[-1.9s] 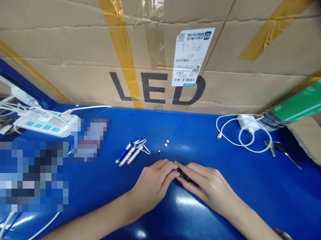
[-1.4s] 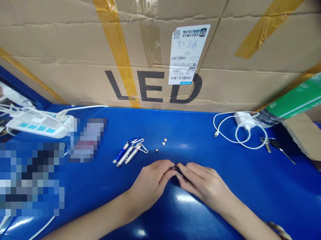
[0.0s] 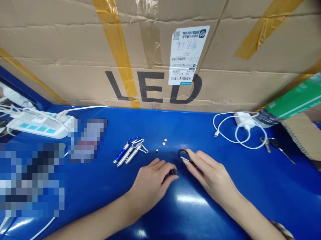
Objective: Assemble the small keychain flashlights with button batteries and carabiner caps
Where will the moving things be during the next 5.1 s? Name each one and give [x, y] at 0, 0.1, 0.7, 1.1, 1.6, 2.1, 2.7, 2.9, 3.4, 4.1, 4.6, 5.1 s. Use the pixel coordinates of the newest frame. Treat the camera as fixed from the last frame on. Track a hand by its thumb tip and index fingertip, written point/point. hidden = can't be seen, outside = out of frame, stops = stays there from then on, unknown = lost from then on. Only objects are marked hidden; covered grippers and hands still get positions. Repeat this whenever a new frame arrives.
black flashlight body: [167, 176] [165, 171] [158, 155] [165, 171] [167, 169] [174, 174] [169, 168] [167, 166] [163, 161] [164, 161] [162, 159] [162, 159]
small black flashlight end cap: [174, 171] [169, 167] [174, 164] stops
silver button battery: [157, 151] [157, 151] [161, 154] [169, 160] [186, 172] [177, 174] hidden hidden hidden hidden hidden hidden
left hand: [175, 174]/[176, 173] [172, 169]/[171, 165] [160, 156]/[160, 154] [176, 170]/[180, 172] [173, 170]/[182, 155] [176, 176]/[186, 155] [172, 174]/[187, 157] [171, 171]/[186, 158] [166, 159]/[173, 159] [167, 160]/[169, 159] [159, 157]/[165, 161] [160, 162]/[165, 164]
right hand: [188, 163]/[180, 151] [187, 159]/[181, 148] [185, 158]/[181, 150] [183, 174]/[174, 170] [187, 170]/[183, 171] [182, 177]/[178, 175] [180, 178]/[173, 177] [180, 177]/[174, 175] [187, 170]/[183, 165] [185, 171]/[180, 167] [185, 171]/[178, 168] [182, 169]/[176, 166]

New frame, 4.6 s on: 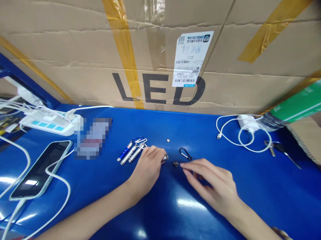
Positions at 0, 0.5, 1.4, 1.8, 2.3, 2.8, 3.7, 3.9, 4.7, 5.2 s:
black flashlight body: [164, 159] [164, 158] [164, 160] [164, 164] [164, 164] [176, 170] [174, 162] [172, 162] [164, 163] [163, 152]
small black flashlight end cap: [176, 164] [176, 164] [176, 164] hidden hidden hidden [180, 172] [179, 170] [175, 164] [176, 163]
silver button battery: hidden hidden [173, 165] [177, 169] [183, 175] [190, 166] hidden hidden hidden hidden
left hand: [162, 156]/[167, 161] [162, 161]/[168, 163] [169, 163]/[170, 166] [183, 170]/[169, 167] [185, 168]/[171, 169] [175, 170]/[181, 178] [174, 172]/[187, 168] [172, 171]/[184, 169] [168, 161]/[169, 158] [165, 154]/[171, 150]
right hand: [187, 170]/[180, 167] [184, 168]/[178, 165] [183, 169]/[179, 164] [188, 175]/[181, 173] [187, 175]/[182, 173] [188, 165]/[189, 170] [192, 153]/[191, 160] [191, 153]/[191, 160] [191, 155]/[191, 161] [190, 158]/[191, 163]

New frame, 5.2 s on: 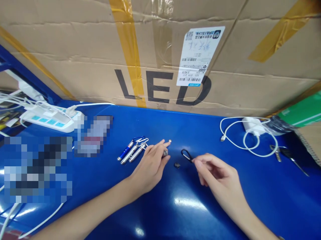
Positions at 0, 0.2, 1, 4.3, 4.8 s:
black flashlight body: [165, 153] [165, 153] [172, 165] [162, 163] [167, 163]
silver button battery: [170, 141] [170, 141] [170, 141] [170, 141] [174, 146]
left hand: [167, 155]/[173, 152] [167, 155]/[170, 156] [172, 164]/[174, 167] [168, 158]/[170, 165] [172, 160]/[173, 168]
right hand: [193, 161]/[194, 166] [193, 162]/[192, 166] [190, 167]/[196, 178] unknown

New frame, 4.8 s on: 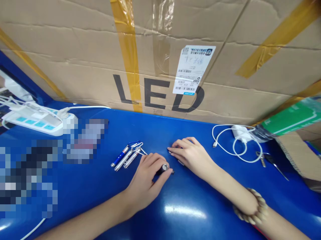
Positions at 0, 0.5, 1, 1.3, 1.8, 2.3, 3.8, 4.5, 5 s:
black flashlight body: [162, 169] [163, 169] [162, 166] [163, 166] [162, 165] [161, 164] [170, 175] [165, 166] [164, 169]
small black flashlight end cap: [173, 171] [173, 171] [172, 171] [172, 170] [172, 170] [177, 162] [176, 175] [172, 166] [173, 169]
silver button battery: [170, 152] [170, 159] [164, 165] hidden hidden hidden hidden hidden hidden
left hand: [167, 167]/[168, 174] [169, 166]/[171, 173] [168, 166]/[170, 175] [168, 166]/[170, 172] [162, 165]/[168, 169] [163, 164]/[167, 168] [172, 174]/[177, 171] [166, 164]/[174, 164] [167, 169]/[174, 170]
right hand: [172, 153]/[167, 152] [173, 159]/[172, 159] [170, 169]/[166, 170] [175, 170]/[167, 169] [173, 173]/[171, 171] [177, 163]/[172, 162] [173, 176]/[177, 183] [167, 170]/[175, 172] [173, 170]/[174, 171]

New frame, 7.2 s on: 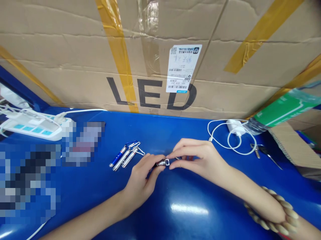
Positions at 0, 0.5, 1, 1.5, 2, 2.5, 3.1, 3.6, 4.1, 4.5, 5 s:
black flashlight body: [160, 163] [166, 177] [164, 177] [165, 176] [162, 167] [163, 171] [166, 176] [169, 184] [168, 182] [170, 184] [169, 179]
small black flashlight end cap: [167, 162] [173, 176] [171, 175] [170, 174] [168, 167] [170, 172] [172, 179] [175, 189] [174, 187] [175, 186] [181, 211]
left hand: [162, 164]/[168, 162] [168, 175]/[171, 179] [167, 176]/[169, 180] [167, 175]/[172, 178] [163, 167]/[171, 168] [164, 171]/[172, 171] [166, 175]/[168, 186] [169, 182]/[172, 192] [168, 181]/[174, 191] [170, 184]/[175, 191] [167, 178]/[173, 185]
right hand: [169, 166]/[166, 160] [170, 180]/[174, 175] [170, 173]/[175, 180] [170, 173]/[177, 184] [167, 168]/[173, 168] [175, 169]/[174, 172] [171, 180]/[175, 178] [169, 192]/[179, 187] [170, 189]/[180, 185] [174, 188]/[181, 188] [172, 165]/[174, 169]

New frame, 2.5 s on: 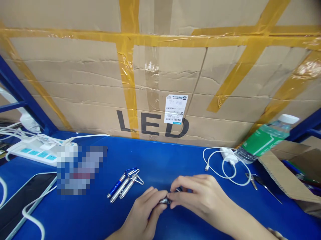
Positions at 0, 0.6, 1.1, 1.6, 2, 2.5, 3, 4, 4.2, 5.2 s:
black flashlight body: [162, 201] [165, 207] [168, 217] [167, 215] [169, 217] [168, 211] [155, 191] [155, 200] [155, 201] [158, 202]
small black flashlight end cap: [169, 201] [171, 209] [173, 220] [173, 218] [174, 218] outside outside [179, 207] [179, 207] [169, 196]
left hand: [163, 201]/[171, 201] [165, 205]/[167, 219] [169, 214]/[171, 227] [167, 214]/[174, 226] [169, 216]/[175, 226] [166, 209]/[172, 219] [158, 190]/[161, 192] [162, 194]/[166, 199] [162, 194]/[166, 200] [165, 198]/[169, 202]
right hand: [173, 196]/[172, 202] [169, 208]/[174, 209] [168, 220]/[177, 220] [169, 219]/[178, 217] [173, 220]/[180, 220] [171, 195]/[173, 200] outside [180, 220]/[175, 211] [183, 213]/[176, 212] [172, 190]/[171, 189]

